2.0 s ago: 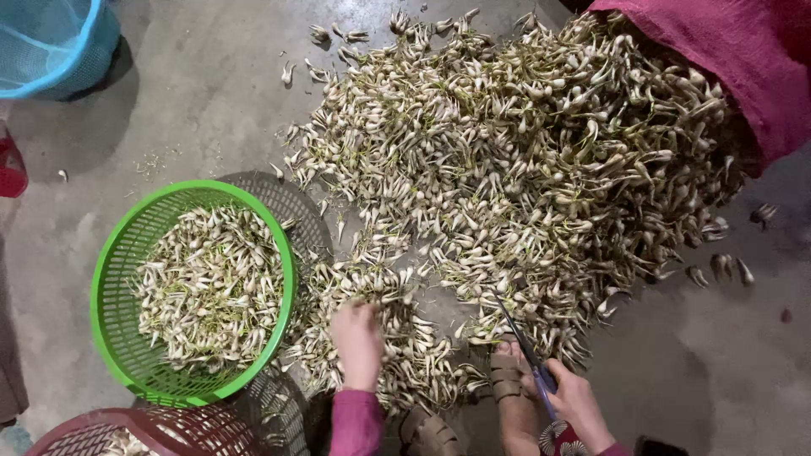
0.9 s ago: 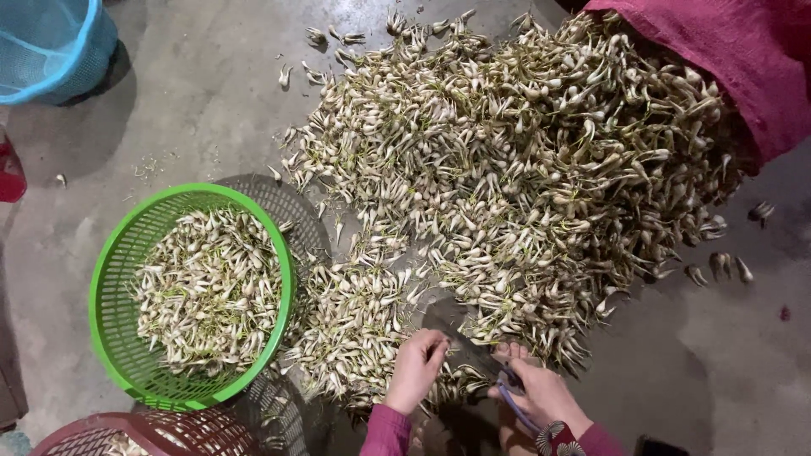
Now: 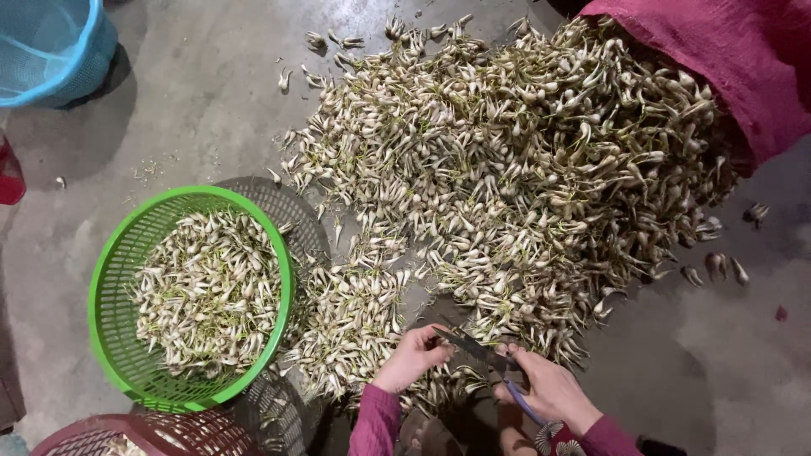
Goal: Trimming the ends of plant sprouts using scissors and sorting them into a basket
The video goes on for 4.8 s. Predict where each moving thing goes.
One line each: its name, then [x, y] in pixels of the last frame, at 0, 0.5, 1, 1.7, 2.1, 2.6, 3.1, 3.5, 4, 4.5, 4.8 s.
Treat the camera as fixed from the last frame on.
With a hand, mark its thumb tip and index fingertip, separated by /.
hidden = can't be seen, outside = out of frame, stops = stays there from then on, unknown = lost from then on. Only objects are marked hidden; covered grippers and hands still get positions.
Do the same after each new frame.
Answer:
purple-handled scissors: [499, 365] [509, 362] [504, 358] [498, 356] [506, 353] [492, 358] [477, 362] [504, 349] [506, 360] [475, 360] [479, 359]
white sprout bulb: hidden hidden hidden hidden hidden hidden hidden hidden [369, 320] [414, 328] [421, 330]
left hand: [452, 353]/[455, 346] [399, 306]/[398, 313] [396, 294]/[397, 298] [406, 312]/[412, 311] [343, 296]/[358, 275] [397, 313]/[406, 304] [414, 353]/[423, 347] [238, 414]/[222, 407] [377, 322]/[376, 319] [410, 337]/[421, 320] [416, 340]/[426, 329]
right hand: [493, 389]/[501, 347] [505, 389]/[513, 357] [501, 387]/[511, 341] [491, 383]/[519, 372] [502, 380]/[512, 352] [488, 380]/[511, 376] [472, 392]/[507, 378] [499, 375]/[519, 373] [507, 387]/[515, 344] [474, 383]/[501, 375] [473, 378]/[499, 377]

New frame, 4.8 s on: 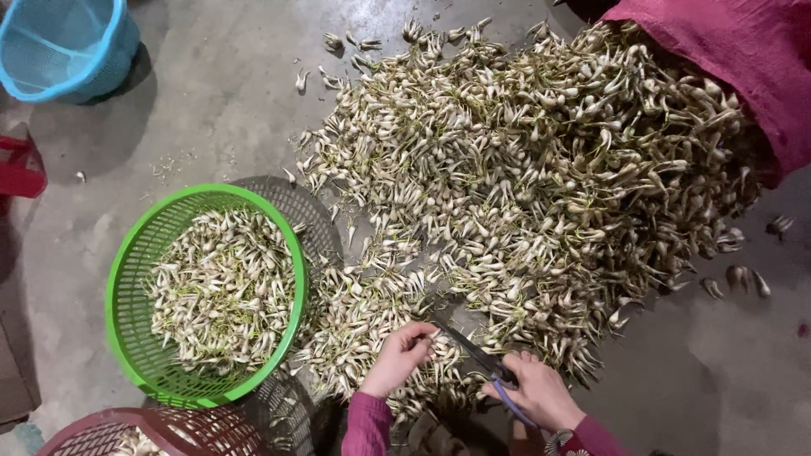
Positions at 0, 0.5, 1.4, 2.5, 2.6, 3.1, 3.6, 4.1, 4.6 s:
purple-handled scissors: [492, 366] [509, 362] [492, 365] [493, 359] [492, 358] [519, 353] [505, 360] [502, 373] [524, 368]
white sprout bulb: hidden [350, 272] [443, 338] hidden hidden hidden hidden hidden hidden
left hand: [428, 345]/[439, 334] [355, 294]/[357, 287] [439, 342]/[448, 335] [430, 332]/[442, 318] [442, 339]/[447, 338] [409, 275]/[414, 279] [440, 332]/[446, 319] [432, 371]/[429, 352] [383, 332]/[390, 326]
right hand: [485, 385]/[512, 385] [502, 385]/[519, 373] [485, 385]/[505, 376] [489, 384]/[517, 375] [488, 380]/[521, 375] [511, 374]/[537, 375] [498, 381]/[520, 383] [495, 394]/[504, 362] [516, 388]/[522, 352]

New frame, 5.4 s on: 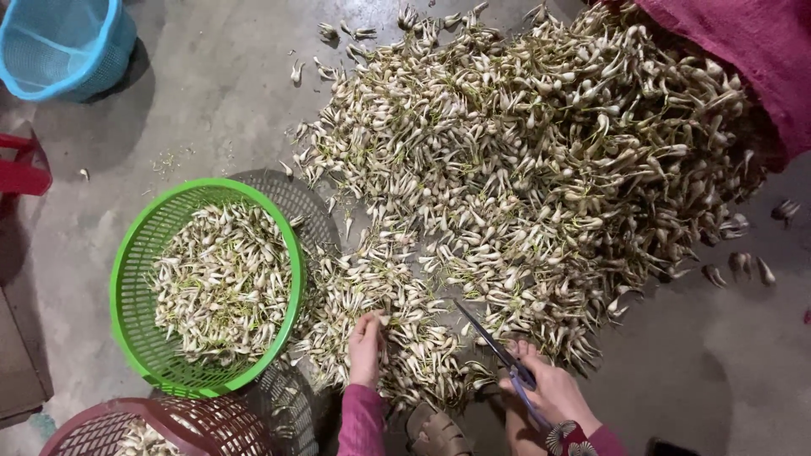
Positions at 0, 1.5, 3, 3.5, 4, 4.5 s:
purple-handled scissors: [509, 362] [498, 368] [515, 372] [505, 376] [486, 373] [469, 381]
left hand: [376, 319]/[382, 315] [405, 307]/[398, 299] [300, 433]/[299, 408] [388, 380]/[385, 353] [407, 370]/[395, 361] [395, 373]/[399, 358]
right hand: [502, 382]/[515, 341] [491, 388]/[511, 387] [519, 401]/[520, 386] [500, 392]/[512, 387] [478, 391]/[498, 393] [464, 405]/[490, 388]

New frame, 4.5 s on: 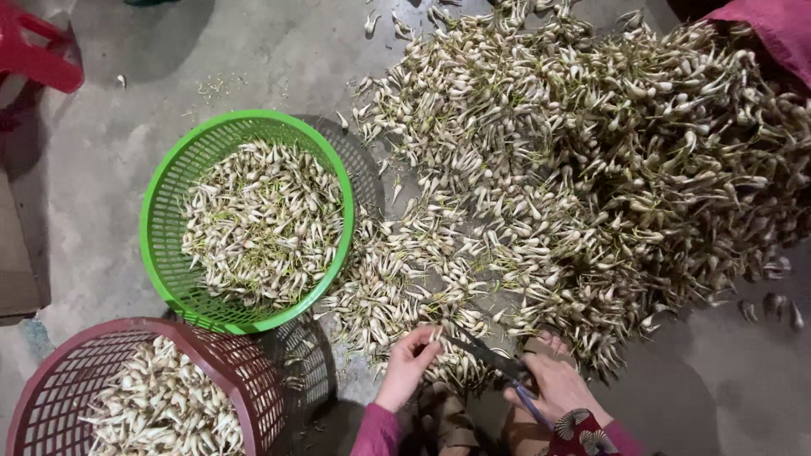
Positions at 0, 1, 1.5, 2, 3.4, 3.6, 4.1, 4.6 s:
purple-handled scissors: [507, 369] [508, 365] [492, 366] [488, 370] [526, 359] [517, 366] [503, 365] [521, 358]
white sprout bulb: hidden hidden [391, 327] [413, 336] hidden hidden hidden hidden
left hand: [437, 347]/[442, 333] [373, 328]/[369, 326] [395, 328]/[392, 318] [419, 340]/[420, 323] [436, 327]/[437, 324] [432, 334]/[438, 331] [438, 339]/[447, 335] [451, 342]/[451, 336]
right hand: [503, 390]/[525, 379] [502, 389]/[529, 378] [487, 388]/[515, 387] [483, 388]/[509, 384] [519, 378]/[538, 376] [511, 385]/[529, 387] [493, 382]/[525, 379] [513, 381]/[534, 375]

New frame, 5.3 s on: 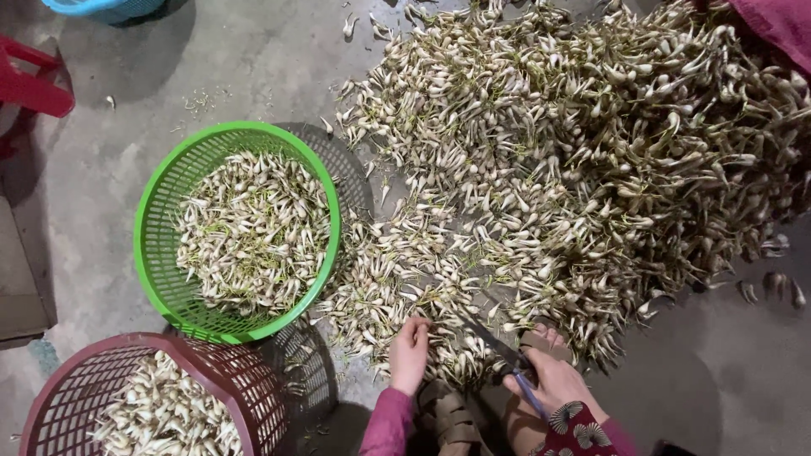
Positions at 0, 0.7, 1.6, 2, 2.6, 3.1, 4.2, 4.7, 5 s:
white sprout bulb: hidden [443, 322] [455, 341] hidden hidden hidden hidden hidden hidden
left hand: [422, 329]/[431, 324] [442, 327]/[445, 319] [464, 344]/[462, 342] [456, 355]/[464, 341] [452, 345]/[456, 332] [444, 353]/[444, 338] outside outside [337, 418]/[344, 409]
right hand: [505, 376]/[530, 376] [511, 378]/[534, 379] [508, 373]/[531, 372] [516, 373]/[537, 371] [508, 390]/[536, 385] [498, 396]/[531, 384] unknown

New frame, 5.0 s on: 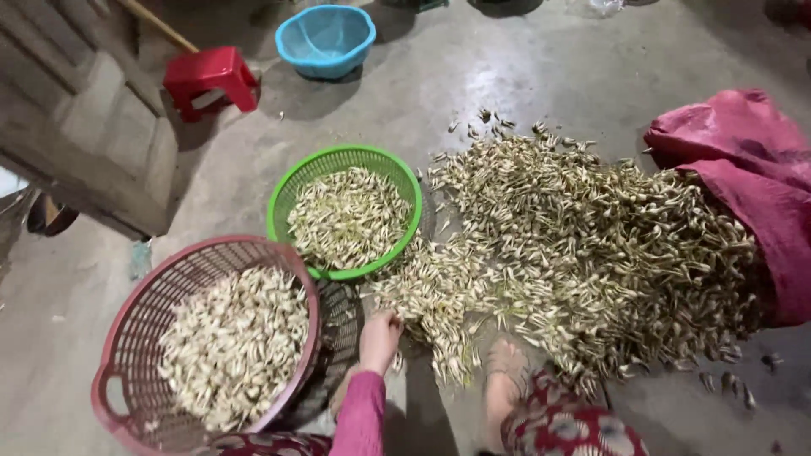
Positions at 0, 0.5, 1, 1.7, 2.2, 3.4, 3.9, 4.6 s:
purple-handled scissors: hidden [558, 342] [496, 328] [489, 330] [485, 334] [531, 337] [530, 342] [524, 338]
left hand: [393, 325]/[398, 323] [402, 297]/[415, 283] [449, 289]/[451, 288] [424, 286]/[429, 285] [438, 303]/[440, 297] [442, 275]/[445, 270] [413, 294]/[422, 285] [407, 340]/[408, 339]

